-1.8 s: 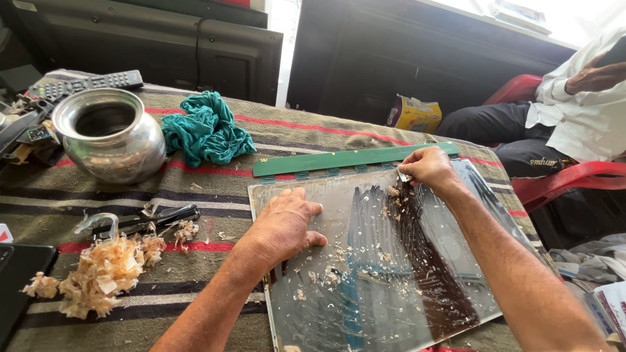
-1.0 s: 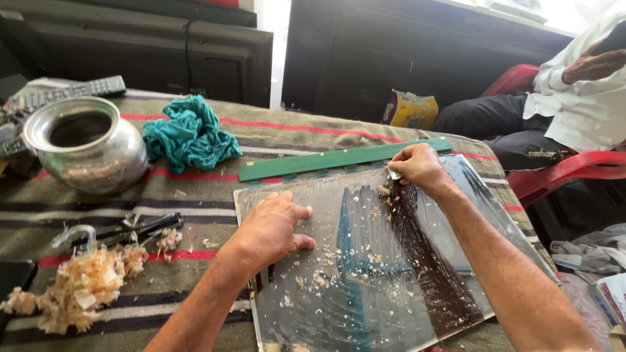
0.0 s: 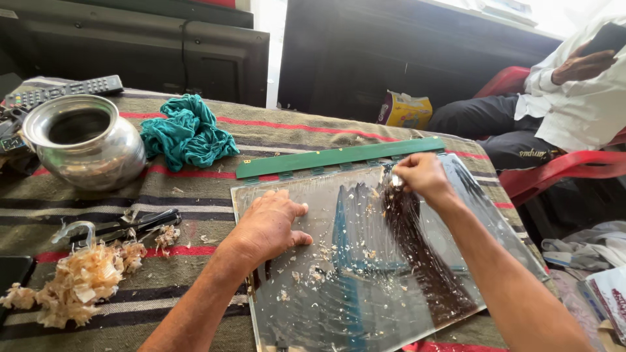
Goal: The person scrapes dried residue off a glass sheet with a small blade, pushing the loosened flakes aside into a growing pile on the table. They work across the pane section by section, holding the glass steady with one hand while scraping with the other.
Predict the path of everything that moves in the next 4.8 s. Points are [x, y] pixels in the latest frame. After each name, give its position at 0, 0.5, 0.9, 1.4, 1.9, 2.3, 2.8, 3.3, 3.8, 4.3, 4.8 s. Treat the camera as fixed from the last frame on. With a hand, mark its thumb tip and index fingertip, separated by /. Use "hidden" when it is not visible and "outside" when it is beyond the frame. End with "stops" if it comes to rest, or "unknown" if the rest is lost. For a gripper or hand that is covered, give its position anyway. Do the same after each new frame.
small metal blade: [395, 180] [387, 173] [385, 177] [392, 188] [386, 174] [383, 182] [390, 199] [395, 196] stops
left hand: [311, 245]/[305, 212] [312, 244]/[307, 213] [312, 244]/[307, 213] [311, 242]/[306, 211] [312, 242]/[306, 213] [312, 242]/[306, 214] [335, 211]/[314, 204] [381, 172]/[366, 160] [368, 172]/[362, 168] [370, 169]/[355, 163] [359, 160]/[354, 165]
right hand: [392, 170]/[393, 172] [385, 164]/[388, 167] [385, 169]/[387, 172] [391, 178]/[392, 181] [385, 165]/[387, 167] [383, 175]/[383, 177] [391, 193]/[392, 195] [397, 191]/[396, 193] stops

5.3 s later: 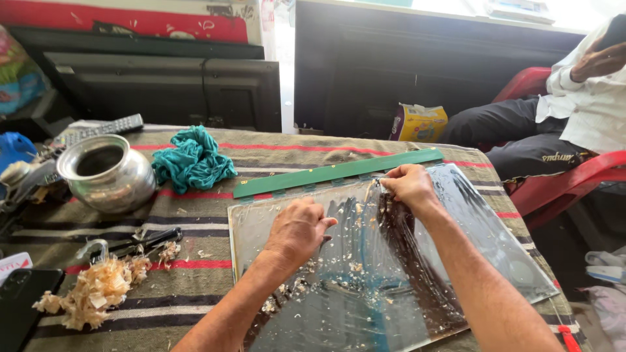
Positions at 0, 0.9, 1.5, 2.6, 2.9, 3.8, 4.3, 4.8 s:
small metal blade: [383, 186] [382, 187] [374, 212] [355, 220] [391, 188] [363, 201] [377, 200] [372, 191]
left hand: [333, 222]/[318, 225] [319, 234]/[325, 231] [321, 238]/[324, 234] [325, 241]/[324, 232] [320, 237]/[323, 233] [316, 233]/[320, 227] stops
right hand: [382, 181]/[386, 180] [381, 180]/[386, 182] [374, 198]/[378, 200] [357, 206]/[360, 209] [389, 179]/[395, 180] [363, 189]/[367, 191] [372, 188]/[377, 189] [370, 182]/[377, 185]

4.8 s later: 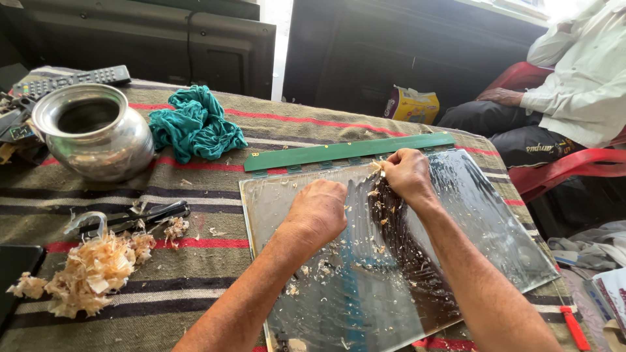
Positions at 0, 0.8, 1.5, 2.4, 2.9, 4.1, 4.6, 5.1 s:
small metal blade: [382, 172] [370, 197] [376, 176] [352, 214] [347, 210] [355, 207] [341, 237] [333, 284]
left hand: [333, 212]/[336, 205] [332, 206]/[335, 206] [333, 208]/[336, 203] [324, 191]/[327, 172] [322, 180]/[326, 169] [327, 176]/[328, 174] [324, 183]/[329, 176] [322, 181]/[328, 176]
right hand: [382, 162]/[388, 166] [364, 183]/[371, 188] [380, 166]/[382, 169] [356, 208]/[356, 209] [345, 203]/[349, 202] [351, 194]/[357, 195] [339, 230]/[343, 231] [336, 277]/[338, 274]

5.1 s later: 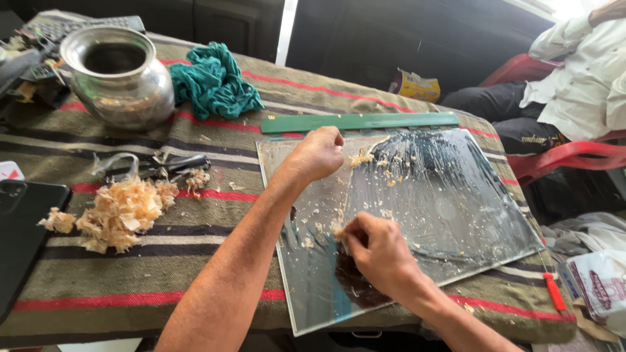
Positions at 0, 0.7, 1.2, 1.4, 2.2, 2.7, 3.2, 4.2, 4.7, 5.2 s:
small metal blade: [343, 241] [355, 175] [348, 207] [342, 229] [370, 160] [350, 184] [343, 234] [345, 188] [342, 235] [354, 161]
small clump of tan residue flakes: [362, 157] [362, 157] [362, 157] [362, 157] [362, 157] [341, 168] [327, 212] stops
left hand: [335, 148]/[340, 144] [317, 150]/[316, 146] stops
right hand: [347, 234]/[348, 233] [354, 163]/[359, 165] [349, 197]/[350, 198] [345, 222]/[344, 221] [371, 149]/[375, 151] [350, 171]/[352, 172] [345, 225]/[347, 224] [346, 177]/[348, 179] [343, 224]/[344, 223] [354, 149]/[357, 151]

